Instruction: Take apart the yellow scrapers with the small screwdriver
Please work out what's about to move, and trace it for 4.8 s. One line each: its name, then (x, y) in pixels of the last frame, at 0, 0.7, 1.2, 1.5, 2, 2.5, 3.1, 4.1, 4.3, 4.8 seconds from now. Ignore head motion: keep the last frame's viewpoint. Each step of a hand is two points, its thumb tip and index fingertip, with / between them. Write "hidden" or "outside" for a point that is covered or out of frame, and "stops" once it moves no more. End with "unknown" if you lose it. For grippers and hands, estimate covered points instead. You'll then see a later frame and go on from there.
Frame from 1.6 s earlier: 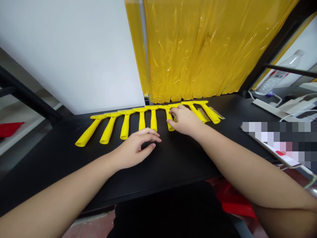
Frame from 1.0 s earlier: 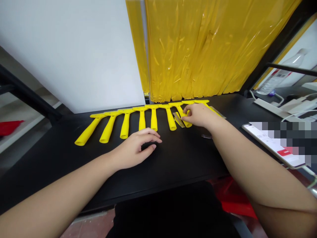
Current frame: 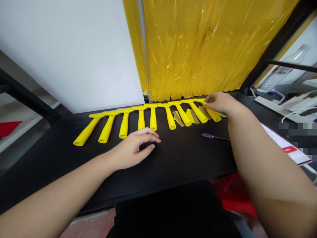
yellow scraper: (153, 117) (153, 117) (153, 117) (153, 117) (153, 117) (147, 115) (145, 119) (141, 125) (141, 126) (138, 117)
yellow scraper: (141, 118) (141, 118) (141, 118) (141, 118) (138, 111) (138, 119) (133, 119) (128, 118) (128, 117) (126, 122)
yellow scraper: (124, 124) (124, 124) (124, 124) (124, 124) (124, 124) (124, 124) (122, 119) (117, 119) (117, 116) (116, 125)
left hand: (153, 146)/(161, 144) (153, 146)/(161, 144) (154, 146)/(162, 145) (152, 144)/(160, 142) (146, 131)/(147, 120) (143, 134)/(145, 123) (141, 133)/(138, 121) (137, 132)/(133, 120) (137, 130)/(135, 118) (137, 119)/(136, 112)
right hand: (203, 107)/(205, 104) (207, 110)/(208, 106) (207, 109)/(208, 105) (205, 104)/(208, 101) (158, 125)/(155, 118) (146, 127)/(145, 120) (149, 129)/(146, 122) (146, 139)/(141, 132) (145, 143)/(141, 137) (143, 143)/(137, 138)

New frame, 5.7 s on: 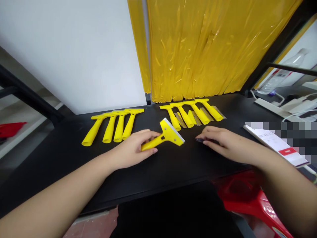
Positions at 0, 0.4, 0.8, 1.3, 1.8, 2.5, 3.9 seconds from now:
yellow scraper: (161, 138) (164, 148) stops
small screwdriver: (205, 140) (178, 111) (171, 120) (172, 123) (171, 123) (173, 123) (172, 126)
left hand: (157, 149)/(161, 136) (156, 152)/(166, 146) (155, 150)/(167, 147) stops
right hand: (205, 141)/(196, 140) (179, 110)/(183, 103) (169, 119)/(171, 111) (167, 121)/(173, 116) (167, 119)/(172, 117) (169, 121)/(174, 116) (171, 110)/(172, 120)

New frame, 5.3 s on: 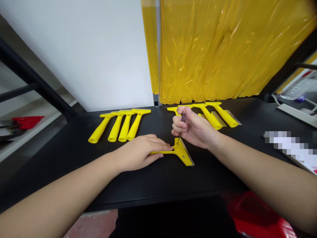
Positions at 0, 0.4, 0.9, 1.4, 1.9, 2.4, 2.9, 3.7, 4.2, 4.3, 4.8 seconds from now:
yellow scraper: (173, 151) (172, 150) (171, 150) (171, 149) (169, 149) (168, 147) stops
small screwdriver: (181, 126) (182, 127) (180, 130) (180, 128) (191, 124) (186, 131) (182, 139) (183, 139) (183, 140) (184, 137) (184, 136)
left hand: (164, 156)/(174, 152) (163, 156)/(174, 151) (162, 156)/(173, 152) (163, 155)/(173, 152) (161, 154)/(171, 150) (159, 153)/(169, 149) stops
right hand: (182, 107)/(181, 117) (181, 108)/(181, 117) (180, 112)/(183, 115) (182, 108)/(183, 118) (196, 98)/(193, 113) (188, 113)/(187, 123) (183, 135)/(189, 130) (185, 125)/(185, 129) (186, 118)/(186, 128) (186, 120)/(187, 129) (186, 117)/(189, 130)

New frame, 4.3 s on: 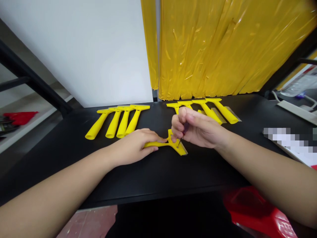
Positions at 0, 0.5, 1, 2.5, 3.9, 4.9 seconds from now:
yellow scraper: (166, 143) (166, 143) (166, 143) (160, 135) (147, 141) (148, 140)
small screwdriver: (183, 132) (183, 132) (187, 129) (201, 105) hidden hidden
yellow clamp plate with blade: hidden hidden hidden (179, 146) (179, 146) (174, 139)
left hand: (158, 149)/(167, 143) (158, 148)/(167, 143) (158, 148)/(168, 142) (157, 137)/(164, 132) (152, 131)/(157, 129) (155, 140)/(159, 131)
right hand: (186, 114)/(187, 124) (186, 112)/(189, 126) (186, 108)/(187, 131) (212, 85)/(206, 94) (170, 134)/(169, 135) (176, 148)/(182, 145)

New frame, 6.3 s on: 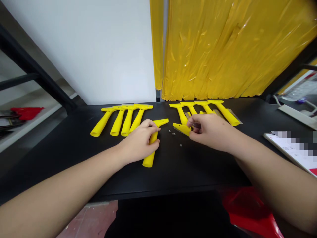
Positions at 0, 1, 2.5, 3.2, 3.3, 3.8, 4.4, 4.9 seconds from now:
yellow scraper: (152, 141) (151, 140) (150, 141) (153, 138) (154, 137) (156, 128) (164, 117) (167, 117)
small screwdriver: (196, 127) (234, 153) hidden hidden (204, 116) hidden hidden hidden
yellow clamp plate with blade: (182, 130) (178, 154) (170, 128) (169, 124) (170, 122) (173, 122) stops
left hand: (160, 140)/(161, 135) (159, 140)/(159, 135) (156, 139)/(159, 132) (160, 137)/(159, 131) (161, 138)/(160, 130) (161, 136)/(160, 123) (165, 124)/(163, 120) (170, 122)/(166, 120)
right hand: (194, 134)/(190, 130) (191, 159)/(185, 158) (180, 122)/(175, 123) (173, 132)/(171, 131) (173, 130)/(172, 129) (180, 124)/(180, 122) (181, 127)/(182, 122) (182, 127)/(183, 122)

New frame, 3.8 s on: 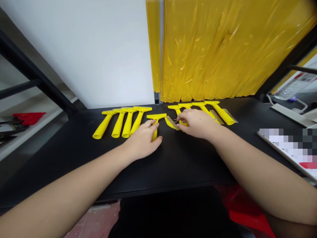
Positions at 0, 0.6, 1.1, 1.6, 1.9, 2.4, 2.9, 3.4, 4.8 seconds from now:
yellow scraper: (156, 129) (163, 119) (166, 118) stops
yellow scraper: (138, 120) (138, 120) (138, 120) (138, 120) (141, 116) (141, 115) (137, 116) (132, 116) (170, 151)
yellow scraper: (128, 123) (128, 123) (128, 123) (128, 123) (128, 123) (128, 123) (125, 109) (120, 110) (115, 125)
yellow scraper: (118, 124) (118, 124) (118, 124) (118, 124) (118, 124) (118, 124) (114, 112) (109, 113) (109, 124)
small screwdriver: hidden hidden hidden hidden (188, 118) (188, 117) (188, 118) (188, 118) (182, 127)
left hand: (161, 137)/(159, 125) (164, 125)/(162, 122) (169, 123)/(165, 121) (156, 118)/(156, 115) (143, 121)/(139, 118) (141, 121)/(138, 116) (137, 122)/(133, 117) (132, 124)/(127, 119) (153, 154)/(158, 151)
right hand: (178, 124)/(178, 123) (179, 127)/(180, 122) (180, 127)/(181, 123) (180, 129)/(180, 121) (181, 122)/(181, 116) (181, 120)/(182, 116) (181, 121)/(182, 118) (181, 122)/(182, 118) (178, 127)/(185, 123)

